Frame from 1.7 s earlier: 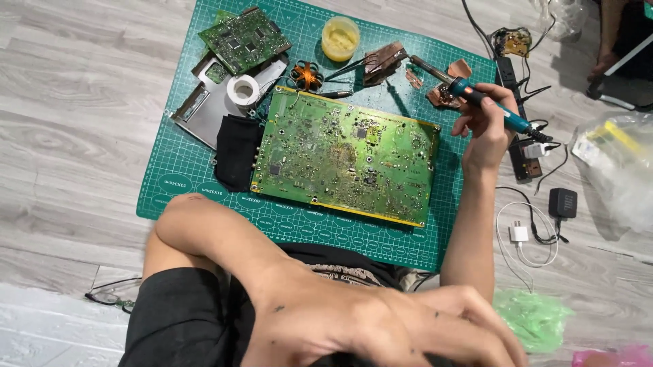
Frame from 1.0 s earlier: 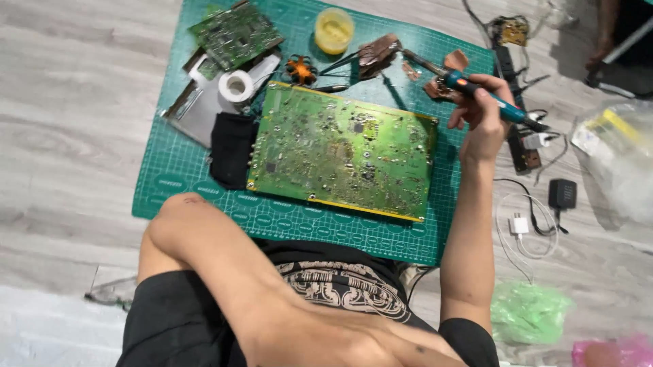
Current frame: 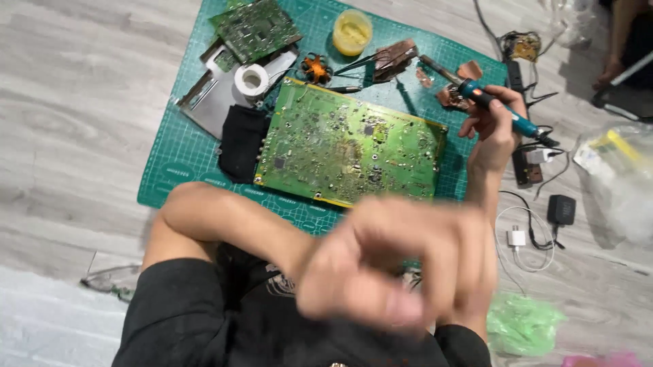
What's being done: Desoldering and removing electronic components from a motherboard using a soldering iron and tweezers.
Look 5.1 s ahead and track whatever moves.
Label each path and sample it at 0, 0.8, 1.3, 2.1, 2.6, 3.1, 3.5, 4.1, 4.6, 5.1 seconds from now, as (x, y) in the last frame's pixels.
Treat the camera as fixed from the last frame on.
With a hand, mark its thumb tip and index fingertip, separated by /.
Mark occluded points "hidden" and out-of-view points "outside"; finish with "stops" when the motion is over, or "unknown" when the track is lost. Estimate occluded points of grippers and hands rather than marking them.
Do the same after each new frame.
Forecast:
teal soldering iron: (477, 94) (466, 94) (466, 96) (497, 98) (495, 88) (490, 98) (484, 104) (469, 99) (479, 101) (484, 102)
black curved tweezers: (352, 66) (352, 66) (352, 66) (355, 67) (380, 8) outside outside (336, 71) (320, 77) (324, 76)
left hand: (415, 309)/(416, 324) (336, 48)/(341, 45) (331, 77)/(331, 65) (334, 74)/(334, 72) (357, 25)/(358, 22) (356, 2)/outside outside (337, 71)/(336, 71) (327, 80)/(323, 77) (323, 80)/(328, 72)
right hand: (498, 103)/(492, 90) (484, 105)/(478, 92) (483, 103)/(475, 90) (519, 109)/(513, 93) (514, 108)/(508, 80) (525, 104)/(497, 94) (514, 105)/(491, 100) (495, 90)/(476, 89) (512, 98)/(489, 95) (520, 98)/(496, 94)

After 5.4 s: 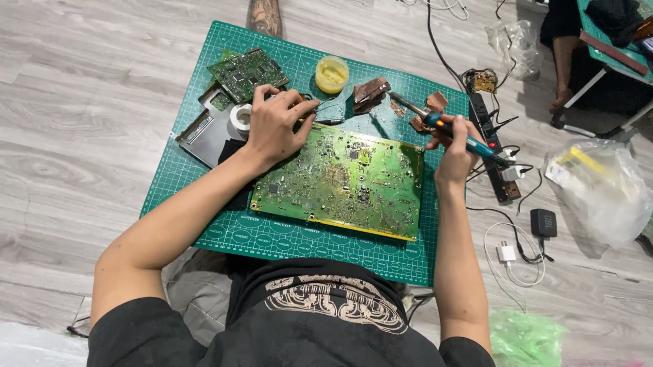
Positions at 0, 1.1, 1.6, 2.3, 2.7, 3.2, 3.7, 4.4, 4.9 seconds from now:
black curved tweezers: (315, 107) (317, 120) stops
right hand: (464, 116)/(446, 116) (449, 116)/(436, 113) stops

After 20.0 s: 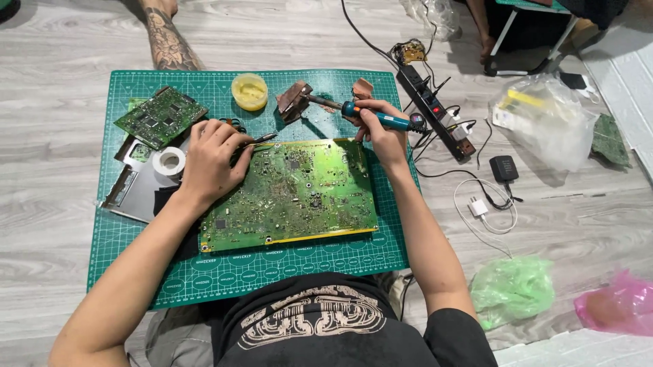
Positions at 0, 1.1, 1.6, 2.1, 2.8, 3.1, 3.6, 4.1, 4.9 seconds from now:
right hand: (363, 110)/(356, 103) (364, 112)/(357, 105) (367, 113)/(360, 105) (366, 112)/(360, 104) (368, 109)/(360, 103) (376, 104)/(367, 99) stops

